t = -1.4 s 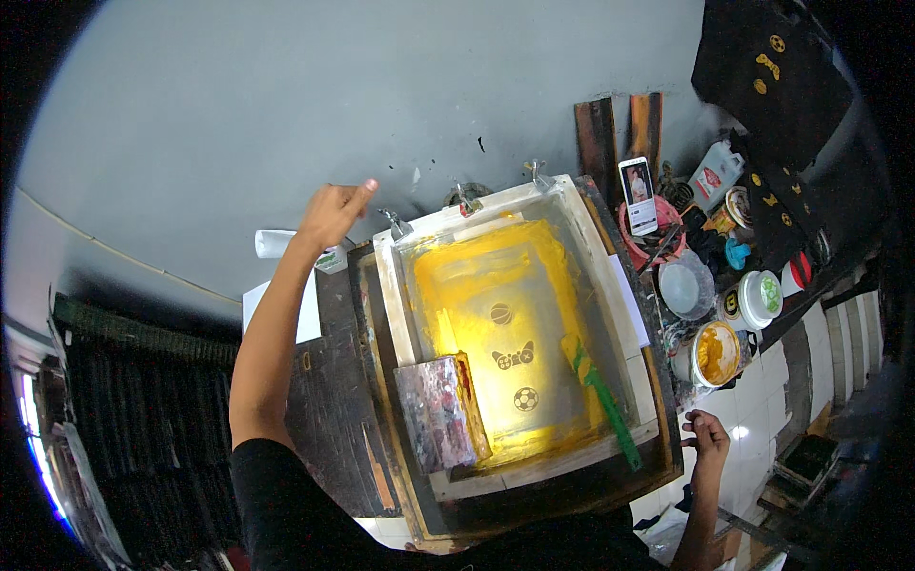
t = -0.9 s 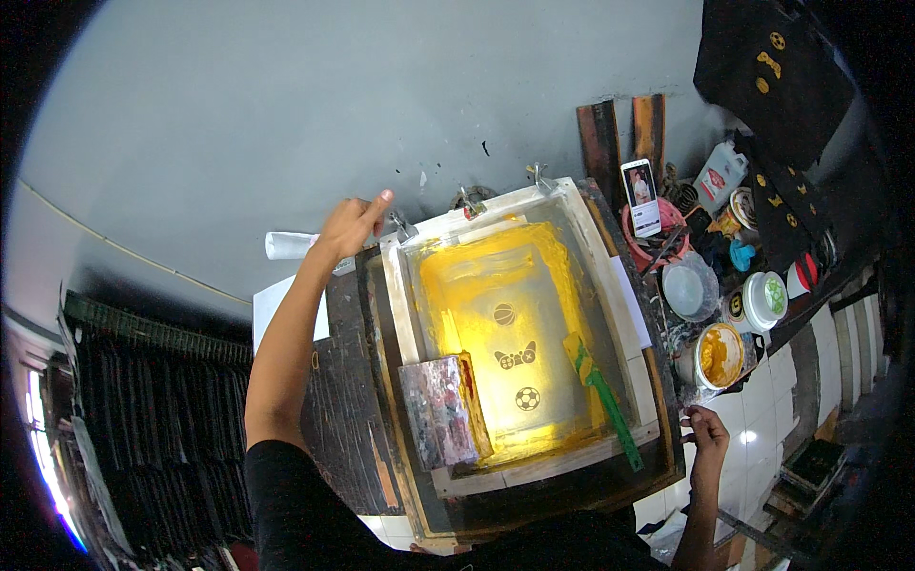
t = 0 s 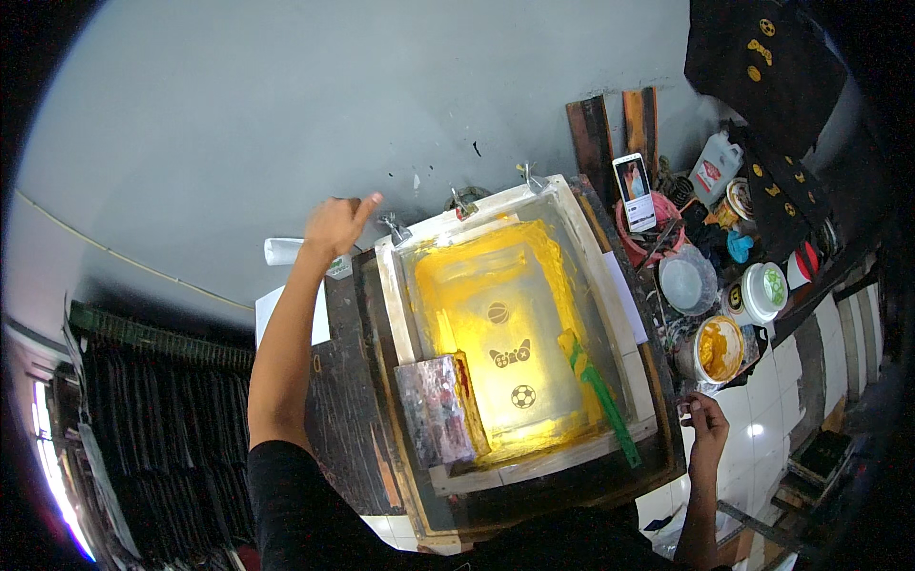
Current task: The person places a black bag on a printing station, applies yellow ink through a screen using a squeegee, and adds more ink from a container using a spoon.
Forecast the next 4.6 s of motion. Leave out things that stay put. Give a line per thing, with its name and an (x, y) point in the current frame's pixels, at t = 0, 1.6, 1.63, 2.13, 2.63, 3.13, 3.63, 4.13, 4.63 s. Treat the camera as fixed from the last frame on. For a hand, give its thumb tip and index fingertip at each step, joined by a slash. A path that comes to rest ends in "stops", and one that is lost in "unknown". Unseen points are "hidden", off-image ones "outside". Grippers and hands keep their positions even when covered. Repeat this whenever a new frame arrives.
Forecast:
black-handled metal tool: (655, 244) (655, 244) (655, 244) (655, 244) (655, 244) (655, 244) (655, 244) (666, 240) (655, 305)
left hand: (384, 204)/(365, 208) (470, 183)/(464, 180) (466, 184)/(458, 181) (542, 170)/(522, 176) (530, 168)/(521, 179) (535, 132)/(516, 152) (546, 152)/(515, 170) (455, 161)/(445, 197) (584, 326)/(576, 296)
right hand: (696, 403)/(690, 398) (681, 391)/(682, 380) (681, 391)/(682, 380) (676, 392)/(680, 381) (673, 395)/(677, 383) (671, 392)/(675, 380) (673, 360)/(675, 353) (643, 254)/(650, 264) (719, 310)/(715, 323)

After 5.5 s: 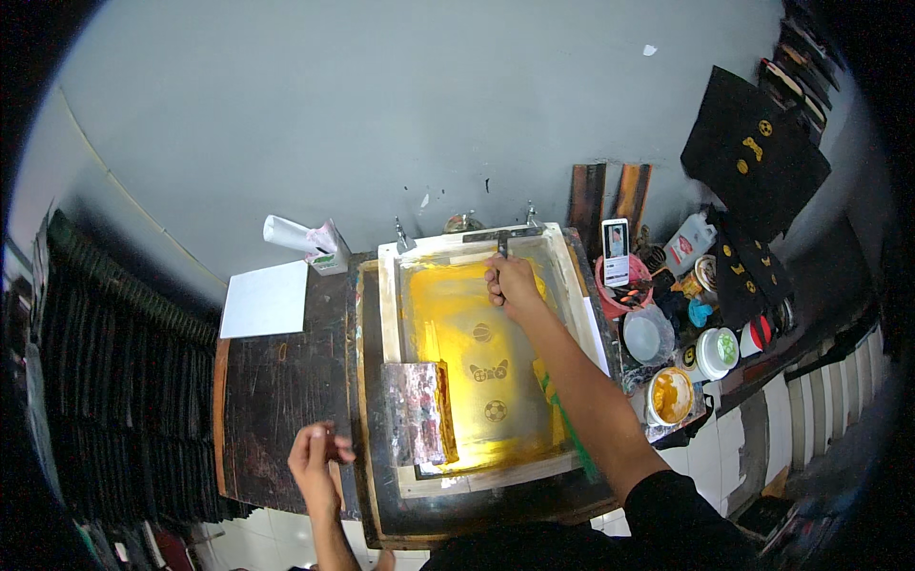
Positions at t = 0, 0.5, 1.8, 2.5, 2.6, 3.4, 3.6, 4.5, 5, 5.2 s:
wooden screen printing frame with yellow ink: (486, 357) (486, 357) (486, 357) (486, 357) (486, 357) (487, 355) (488, 354) (482, 364) (456, 370) (429, 420)
paint-stained squeegee: (419, 414) (419, 414) (419, 414) (419, 414) (419, 414) (419, 413) (418, 413) (421, 408) (416, 444) (404, 507)
green plastic spatula: (563, 418) (563, 418) (563, 418) (563, 418) (563, 418) (570, 417) (571, 419) (574, 396) (559, 415) (551, 424)
black-handled metal tool: (502, 254) (472, 263) (629, 286) hidden hidden hidden hidden hidden hidden hidden
left hand: (317, 426)/(333, 426) (313, 438)/(327, 440) (342, 433)/(355, 438) (350, 436)/(358, 442) (350, 436)/(358, 442) (350, 434)/(362, 444) (351, 431)/(363, 441) (379, 405)/(405, 406) (381, 468)/(402, 444) (373, 535)/(395, 507)
right hand: (493, 258)/(488, 265) (466, 259)/(461, 264) (630, 260)/(617, 269) (605, 293)/(609, 290) (605, 292)/(609, 288) (547, 222)/(545, 209) (545, 257)/(549, 242) (590, 340)/(576, 354) (533, 319)/(526, 331) (523, 343)/(515, 350)

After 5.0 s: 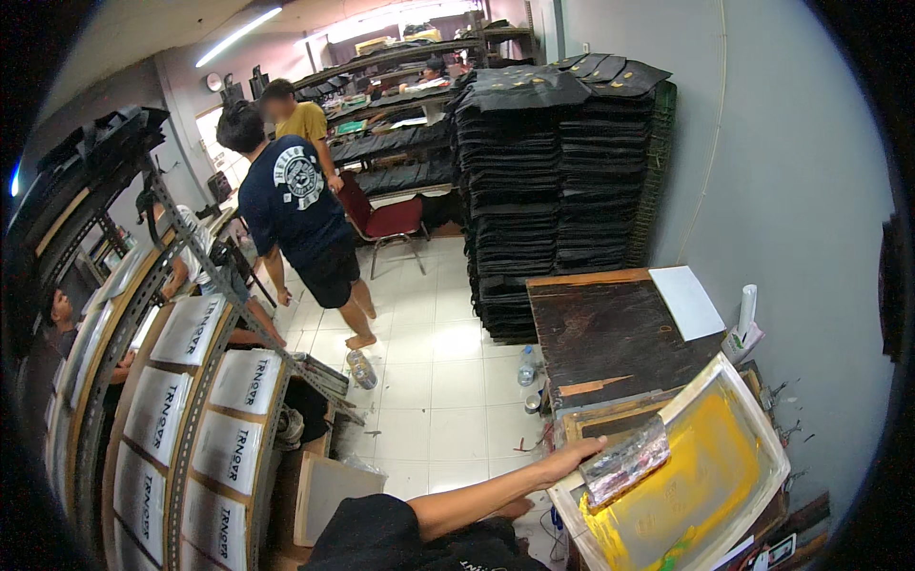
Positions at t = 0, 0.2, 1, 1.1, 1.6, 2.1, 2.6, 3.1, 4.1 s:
wooden screen printing frame with yellow ink: (675, 482) (646, 468) (468, 358) (453, 351) (412, 329) (403, 324) (403, 329) (399, 327) (393, 320)
paint-stained squeegee: (625, 463) (580, 456) (414, 377) (399, 372) (365, 363) (360, 360) (361, 363) (357, 361) (349, 359)
green plastic spatula: (649, 560) (654, 549) (515, 413) (498, 402) (460, 373) (458, 364) stops
left hand: (603, 438)/(612, 452) (547, 434)/(564, 450) (371, 372)/(394, 380) (358, 367)/(380, 374) (326, 362)/(344, 365) (321, 360)/(340, 363) (321, 361)/(341, 364) (318, 361)/(338, 364) (309, 358)/(324, 361)
right hand: (704, 531)/(689, 531) (691, 527)/(678, 525) (559, 405)/(561, 415) (538, 393)/(547, 407) (498, 347)/(492, 362) (487, 334)/(481, 354) (489, 337)/(482, 357) (484, 335)/(478, 354) (473, 333)/(468, 348)

